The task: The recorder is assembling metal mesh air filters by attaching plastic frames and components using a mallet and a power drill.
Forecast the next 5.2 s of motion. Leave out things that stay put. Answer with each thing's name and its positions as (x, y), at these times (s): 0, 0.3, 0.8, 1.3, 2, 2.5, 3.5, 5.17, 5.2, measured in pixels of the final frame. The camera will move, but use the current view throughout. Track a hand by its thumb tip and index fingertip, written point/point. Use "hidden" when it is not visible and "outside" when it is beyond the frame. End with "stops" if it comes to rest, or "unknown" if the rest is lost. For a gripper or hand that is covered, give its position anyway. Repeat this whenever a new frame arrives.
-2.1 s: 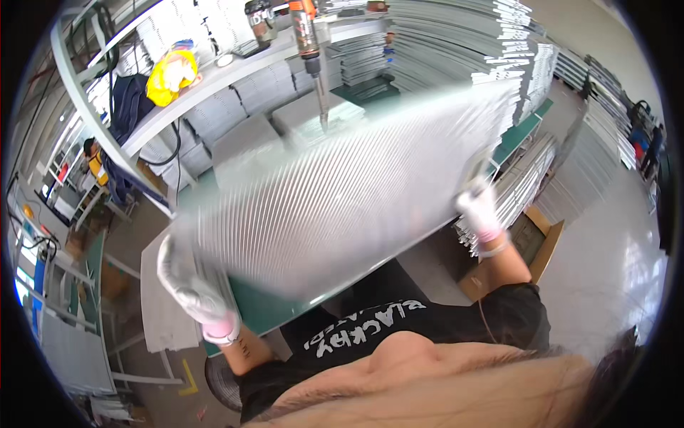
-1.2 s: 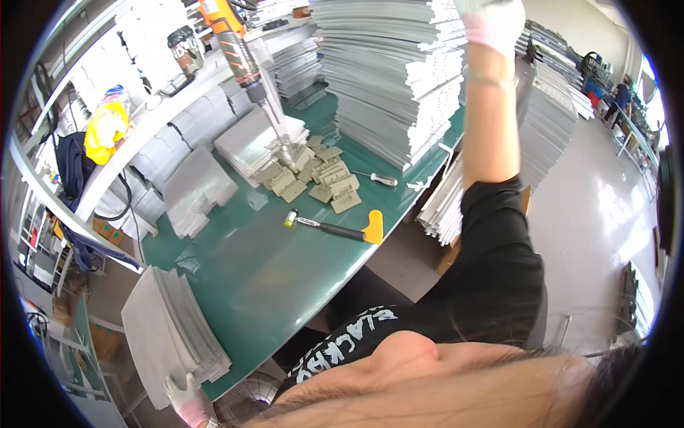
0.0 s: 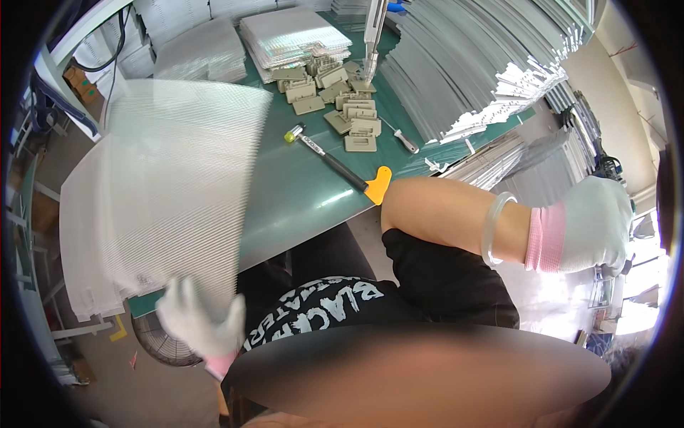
notched metal mesh sheet: (180, 187) (244, 206) (244, 198) (244, 198) (244, 198) (244, 198) (244, 198) hidden hidden
notched coarse metal mesh sheet: (201, 51) (201, 51) (201, 51) (199, 48) (197, 39) (192, 22) (236, 188) (242, 181) (242, 181)
left hand: (398, 263)/(388, 231) (289, 269)/(264, 256) (184, 87)/(161, 81) (171, 68)/(155, 67) (154, 60)/(155, 56) (152, 50)/(152, 40) (228, 263)/(204, 250) (229, 252)/(215, 227) (230, 252)/(216, 227)
right hand: (619, 221)/(620, 231) (291, 190)/(266, 162) (281, 196)/(260, 186) (280, 189)/(261, 183) (282, 187)/(264, 183) (284, 185)/(267, 179) (312, 203)/(311, 171) (274, 53)/(292, 49) (274, 52)/(293, 48)

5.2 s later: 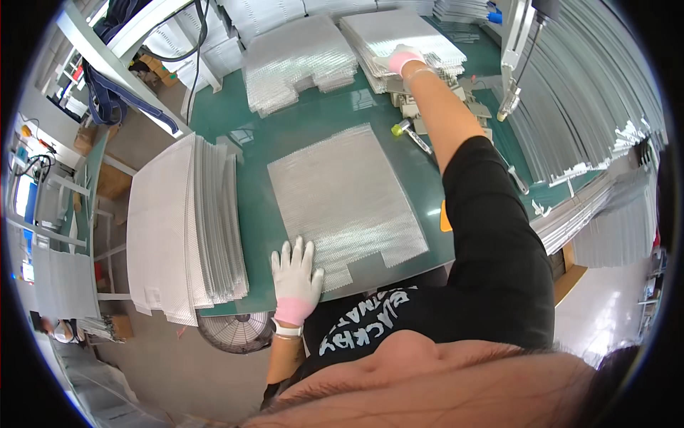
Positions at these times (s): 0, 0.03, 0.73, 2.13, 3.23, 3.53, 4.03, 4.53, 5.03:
notched shiny metal mesh sheet: (401, 37) (403, 38) (411, 39) (338, 199) (343, 221) (345, 223) stops
beige plastic latch: hidden hidden hidden hidden (395, 295) (376, 299) stops
left hand: (318, 270)/(307, 243) (319, 271)/(308, 244) (320, 262)/(309, 234) (326, 255)/(292, 228) (340, 295)/(352, 294) (344, 294)/(355, 293) (345, 298)/(355, 295) (346, 297)/(354, 294) (363, 298)/(369, 300)
right hand: (378, 60)/(396, 57) (377, 58)/(396, 56) (441, 53)/(474, 27) (401, 237)/(409, 205) (413, 298)/(413, 288) (383, 291)/(376, 292) (380, 287)/(386, 301) (380, 289)/(385, 300) (387, 280)/(388, 293)

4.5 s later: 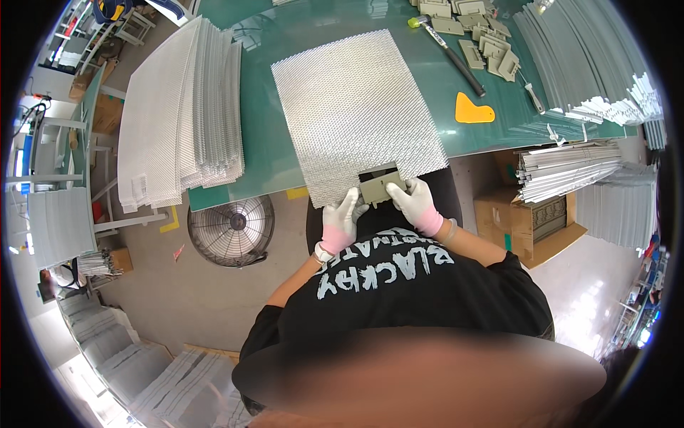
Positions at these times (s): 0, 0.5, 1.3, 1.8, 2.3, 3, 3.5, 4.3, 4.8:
notched shiny metal mesh sheet: (356, 112) (353, 112) (340, 115) (365, 129) (369, 133) (370, 137) (365, 81) (362, 87) (362, 87)
beige plastic latch: (381, 187) (378, 193) (371, 186) (420, 187) (416, 188) (413, 187) (386, 139) (374, 138) (374, 138)
foldable aluminium frame strip: hidden hidden hidden hidden hidden hidden (563, 170) (500, 176) (490, 178)
straight aluminium frame strip: hidden hidden hidden hidden hidden hidden hidden (573, 196) (551, 251)
left hand: (351, 190)/(359, 188) (368, 192)/(375, 197) (355, 260)/(356, 254) (411, 172)/(415, 136) (409, 171)/(411, 135) (407, 172)/(413, 140) (383, 139)/(397, 118) (427, 200)/(427, 191) (374, 187)/(392, 192)
right hand: (388, 185)/(392, 199) (395, 175)/(396, 191) (380, 193)/(366, 203) (434, 172)/(420, 172) (419, 172)/(410, 178) (419, 164)/(410, 166) (499, 170)/(497, 167) (383, 207)/(385, 199) (490, 173)/(490, 170)

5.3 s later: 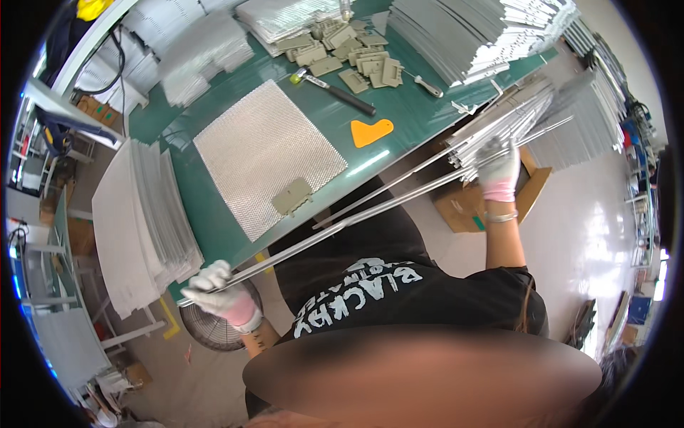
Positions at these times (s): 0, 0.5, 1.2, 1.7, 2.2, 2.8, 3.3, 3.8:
notched shiny metal mesh sheet: (267, 155) (267, 155) (253, 156) (228, 143) (239, 149) (250, 148) (244, 134) (198, 87)
beige plastic latch: (292, 196) (292, 196) (263, 210) (244, 183) (264, 184) (280, 185) (291, 210) (258, 202)
foldable aluminium frame strip: (379, 208) (358, 286) (331, 157) (309, 164) (343, 171) (364, 174) (380, 183) (367, 158)
left hand: (180, 293)/(210, 289) (212, 242)/(235, 253) (297, 189)/(307, 177) (280, 145)/(284, 138) (301, 190)/(313, 171) (234, 224)/(209, 197) (229, 268)/(182, 237) (187, 251)/(168, 229)
right hand: (507, 141)/(498, 138) (410, 29)/(397, 42) (348, 189)/(347, 160) (325, 191)/(315, 165) (303, 145)/(302, 145) (334, 144)/(328, 146) (363, 161)/(344, 150) (357, 145)/(332, 125)

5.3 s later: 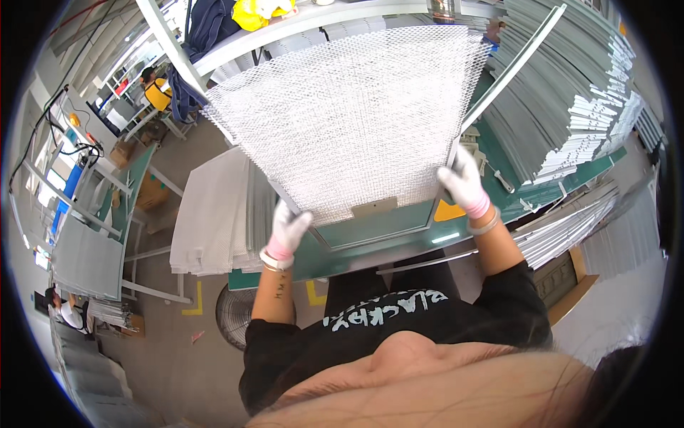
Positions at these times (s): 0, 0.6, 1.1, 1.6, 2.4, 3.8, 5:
notched shiny metal mesh sheet: (358, 123) (359, 153) (368, 188) (369, 195) (365, 213) (329, 181) (327, 185)
beige plastic latch: (374, 209) (373, 220) (377, 234) (377, 222) (375, 236) (327, 227) (288, 188)
foldable aluminium frame strip: (445, 182) (445, 182) (446, 179) (438, 193) (353, 181) (340, 134) (328, 157)
yellow-tipped mallet: hidden hidden hidden hidden hidden (437, 180) (482, 182)
left hand: (306, 211)/(303, 188) (298, 207)/(295, 196) (301, 221)/(289, 187) (291, 200)/(291, 193) (303, 200)/(297, 192) (263, 152)/(248, 136) (424, 168)/(408, 124)
right hand: (439, 168)/(433, 141) (434, 165)/(433, 155) (443, 175)/(435, 160) (452, 153)/(459, 128) (424, 172)/(398, 167) (453, 172)/(449, 154) (525, 222)/(520, 180)

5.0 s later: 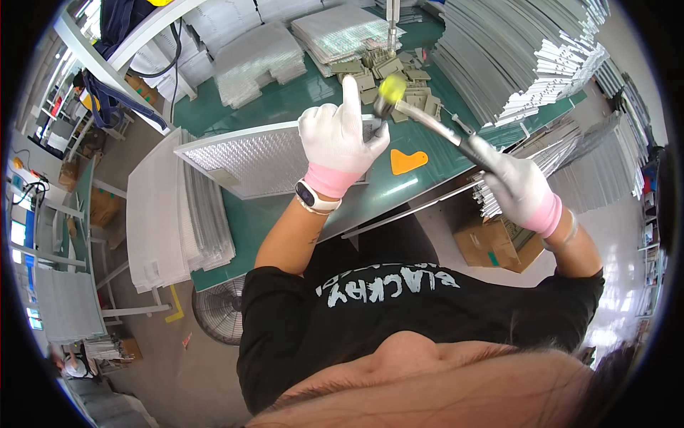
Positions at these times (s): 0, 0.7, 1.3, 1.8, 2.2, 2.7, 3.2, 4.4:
foldable aluminium frame strip: (262, 131) (256, 138) (256, 117) (255, 120) (253, 120) (253, 122) (252, 120) hidden
yellow-tipped mallet: (449, 134) (412, 144) (412, 144) (412, 144) (412, 144) (412, 144) (412, 144) hidden
orange power drill with screw feeder: (393, 16) (393, 16) (365, 0) (397, 2) (411, 17) (367, 5) (355, 10) (318, 62)
left hand: (377, 123)/(352, 76) (382, 124)/(365, 130) (379, 109)/(365, 112) (382, 115)/(366, 115) (381, 113)/(367, 116) (381, 117)/(371, 113) (379, 115)/(366, 117) (379, 132)/(372, 117)
right hand: (501, 173)/(493, 129) (436, 19)/outside outside unknown

